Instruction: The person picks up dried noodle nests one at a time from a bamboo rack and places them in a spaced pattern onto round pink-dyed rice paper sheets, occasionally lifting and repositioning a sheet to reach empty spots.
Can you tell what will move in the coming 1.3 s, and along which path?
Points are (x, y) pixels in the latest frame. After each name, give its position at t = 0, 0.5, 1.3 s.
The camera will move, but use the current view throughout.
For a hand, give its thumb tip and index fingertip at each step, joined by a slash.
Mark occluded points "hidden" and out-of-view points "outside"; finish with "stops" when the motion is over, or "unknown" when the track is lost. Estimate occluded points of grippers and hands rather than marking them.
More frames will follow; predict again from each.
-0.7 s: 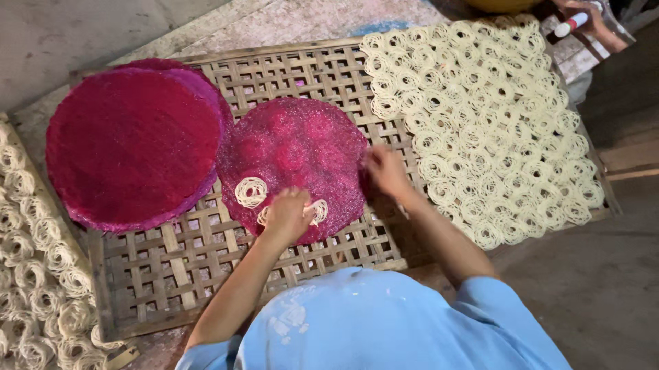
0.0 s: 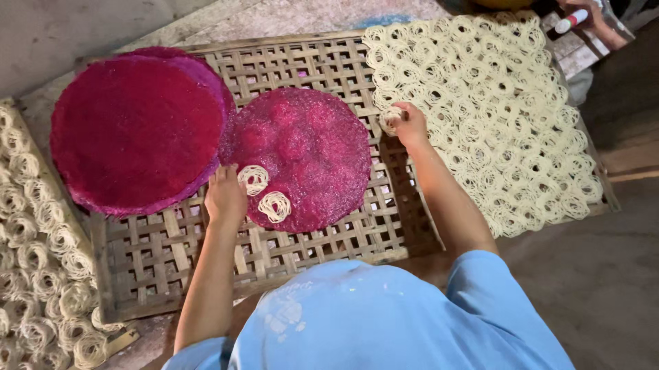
dried noodle nest: (391, 120) (395, 118) (399, 142)
left hand: (244, 183)/(235, 164) (254, 179)/(246, 169) (274, 210)/(269, 196)
right hand: (391, 117)/(390, 101) (400, 121)/(402, 102) (406, 144)/(408, 133)

